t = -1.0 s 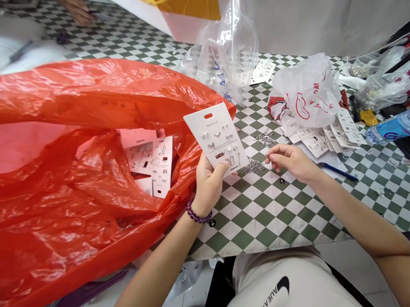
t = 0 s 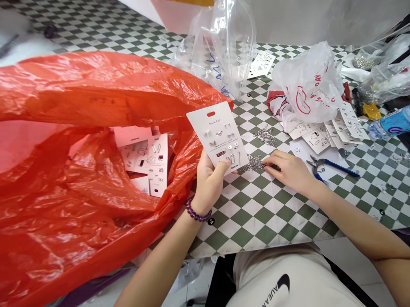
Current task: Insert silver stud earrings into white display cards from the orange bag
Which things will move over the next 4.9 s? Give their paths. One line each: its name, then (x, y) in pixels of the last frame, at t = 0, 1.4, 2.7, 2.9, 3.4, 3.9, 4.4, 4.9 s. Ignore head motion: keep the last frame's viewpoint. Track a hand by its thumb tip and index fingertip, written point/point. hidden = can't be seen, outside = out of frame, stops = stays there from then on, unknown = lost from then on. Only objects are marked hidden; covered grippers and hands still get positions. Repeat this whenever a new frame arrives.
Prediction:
white earring display card: (218, 139) (252, 139) (242, 139) (237, 140) (227, 141) (222, 143) stops
left hand: (230, 158)/(222, 145) (247, 165)/(247, 145) (240, 155)/(234, 149) (237, 155)/(231, 150) (235, 163)/(231, 151) (233, 159)/(228, 152) stops
right hand: (267, 166)/(264, 165) (249, 155)/(251, 160) (278, 143)/(275, 145) (272, 145)/(270, 146) (273, 143)/(272, 146) (275, 147)/(271, 146) (272, 143)/(272, 147) (270, 143)/(271, 148)

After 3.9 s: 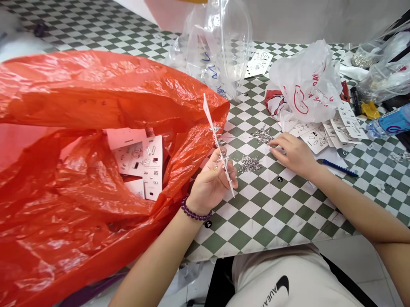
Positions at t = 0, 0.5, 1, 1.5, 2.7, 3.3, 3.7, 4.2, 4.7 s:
white earring display card: (218, 145) (218, 144) (217, 145) (221, 179) (235, 192) (249, 200) (270, 194) (264, 187) (202, 149)
left hand: (229, 162)/(224, 153) (229, 162)/(223, 154) (229, 163)/(222, 154) (237, 188)/(234, 186) (217, 185)/(242, 191) (251, 200)/(250, 194) (255, 198)/(251, 191) (253, 191)/(249, 185) (218, 171)/(219, 161)
right hand: (273, 147)/(269, 147) (270, 144)/(270, 147) (268, 143)/(269, 149) (248, 181)/(245, 185) (252, 187)/(253, 195) (257, 197)/(254, 199) unknown

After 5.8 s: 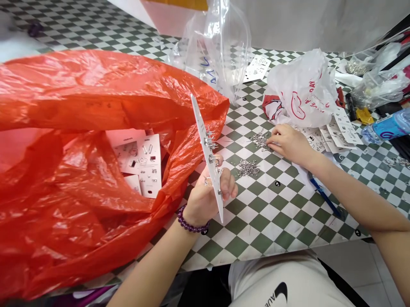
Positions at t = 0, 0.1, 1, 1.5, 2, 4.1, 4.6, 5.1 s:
white earring display card: (208, 158) (208, 157) (186, 150) (175, 157) (154, 159) hidden hidden (252, 188)
left hand: (215, 180)/(220, 169) (215, 181)/(221, 170) (205, 167)/(209, 161) (209, 170)/(209, 167) (185, 172)/(189, 179) unknown
right hand: (269, 144)/(267, 145) (269, 143)/(268, 145) (276, 151)/(274, 156) (279, 179)/(282, 196) (275, 175)/(275, 189) (268, 190)/(263, 194) stops

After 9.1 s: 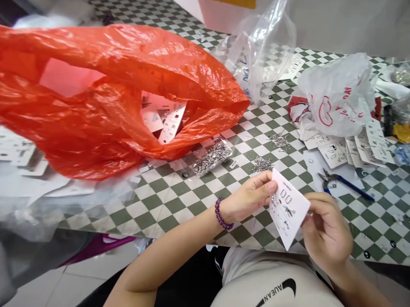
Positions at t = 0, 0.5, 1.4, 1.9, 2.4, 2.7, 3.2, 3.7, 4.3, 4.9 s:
white earring display card: (288, 208) (298, 210) (296, 220) (297, 220) (290, 219) (288, 218) (299, 231) (296, 232) (300, 198) (365, 180)
left hand: (278, 184)/(278, 189) (281, 187)/(281, 187) (291, 201)/(275, 194) (289, 199)/(272, 193) (289, 202)/(271, 194) (282, 203)/(270, 200) (288, 213)/(274, 212) (286, 212)/(270, 214) (278, 179)/(272, 180) (246, 174)/(245, 160)
right hand: (301, 212)/(297, 209) (307, 205)/(304, 203) (286, 192)/(279, 198) (286, 190)/(280, 202) (285, 198)/(279, 201) (284, 203)/(279, 205) (288, 205)/(282, 208) (283, 208)/(281, 212) (322, 180)/(306, 172) (383, 179)/(371, 172)

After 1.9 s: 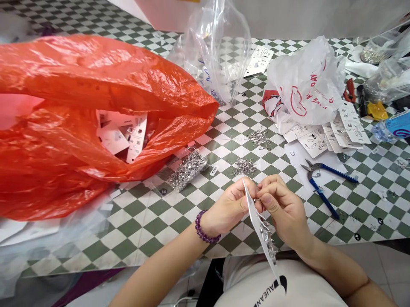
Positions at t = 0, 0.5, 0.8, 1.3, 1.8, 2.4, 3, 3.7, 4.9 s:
white earring display card: (261, 232) (257, 230) (258, 228) (269, 240) (267, 242) (272, 201) (340, 168) (372, 164) (372, 164)
small clear packet of silver studs: (187, 169) (187, 169) (187, 169) (187, 169) (187, 169) (187, 169) (187, 169) (225, 160) (240, 117)
left hand: (260, 204)/(249, 198) (261, 208)/(249, 199) (259, 207)/(248, 205) (265, 217)/(252, 218) (263, 217)/(249, 221) (256, 181)/(253, 182) (222, 182)/(219, 166) (213, 173)/(198, 154) (212, 156)/(205, 142)
right hand: (262, 193)/(257, 206) (262, 201)/(256, 205) (262, 206)/(257, 209) (265, 209)/(259, 212) (260, 213)/(260, 217) (298, 175)/(284, 168) (358, 163)/(348, 157) (234, 175)/(218, 134) (249, 123)/(242, 128)

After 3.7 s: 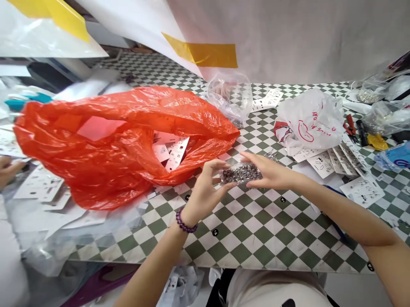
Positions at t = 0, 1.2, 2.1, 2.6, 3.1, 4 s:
small clear packet of silver studs: (241, 174) (253, 139) (250, 137) (245, 137) stops
left hand: (233, 183)/(223, 166) (230, 170)/(225, 158) unknown
right hand: (248, 187)/(239, 152) (261, 144)/(256, 149) (258, 129)/(251, 129) (254, 138)/(254, 138) (253, 138)/(252, 138) (252, 129)/(242, 128)

